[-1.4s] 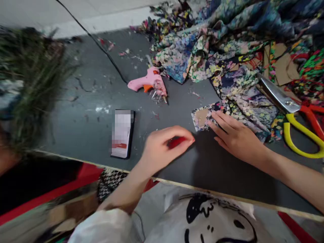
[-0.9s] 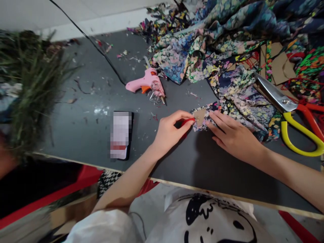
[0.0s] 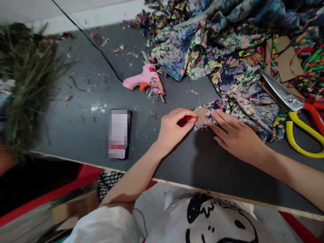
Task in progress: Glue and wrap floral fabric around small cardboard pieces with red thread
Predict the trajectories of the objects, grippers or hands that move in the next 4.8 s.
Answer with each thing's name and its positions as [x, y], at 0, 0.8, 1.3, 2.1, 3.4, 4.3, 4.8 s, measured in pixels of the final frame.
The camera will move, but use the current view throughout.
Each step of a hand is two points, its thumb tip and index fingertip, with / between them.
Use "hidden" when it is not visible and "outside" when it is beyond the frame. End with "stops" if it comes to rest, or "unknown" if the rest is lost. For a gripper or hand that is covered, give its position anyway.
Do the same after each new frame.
left hand: [194, 118]/[197, 118] [197, 117]/[199, 118] [197, 117]/[200, 117] [186, 121]/[187, 130] [197, 117]/[197, 117] [185, 112]/[191, 113] [201, 128]/[205, 125]

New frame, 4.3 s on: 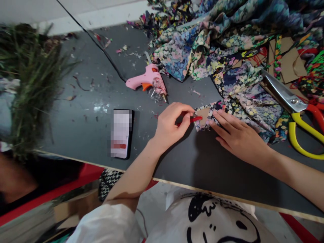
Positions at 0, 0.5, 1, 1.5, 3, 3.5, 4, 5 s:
left hand: [188, 112]/[193, 114] [203, 128]/[207, 125] [192, 128]/[199, 125] [194, 127]/[202, 123] [201, 118]/[199, 118] [201, 117]/[199, 119] [186, 110]/[185, 122] [194, 123]/[202, 119]

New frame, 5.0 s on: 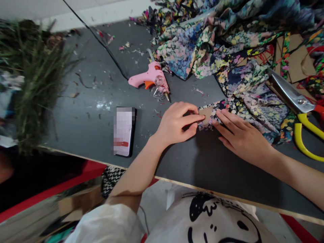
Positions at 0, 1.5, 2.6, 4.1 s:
left hand: [197, 122]/[205, 119] [200, 124]/[189, 127] [201, 119]/[208, 105] [186, 122]/[187, 123]

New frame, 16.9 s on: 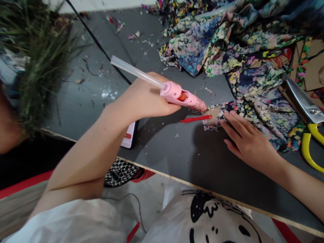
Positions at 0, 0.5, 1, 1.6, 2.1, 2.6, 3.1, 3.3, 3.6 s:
pink hot glue gun: [180, 97] [180, 97] [182, 101] [180, 109] [184, 115] [191, 114] [182, 113] stops
left hand: [177, 102]/[165, 101] [181, 103]/[166, 103] [182, 104]/[169, 107] [178, 111]/[165, 113] [177, 116]/[163, 115] [181, 113]/[170, 114] [176, 113]/[163, 113] [178, 112]/[164, 113] [179, 114]/[165, 114]

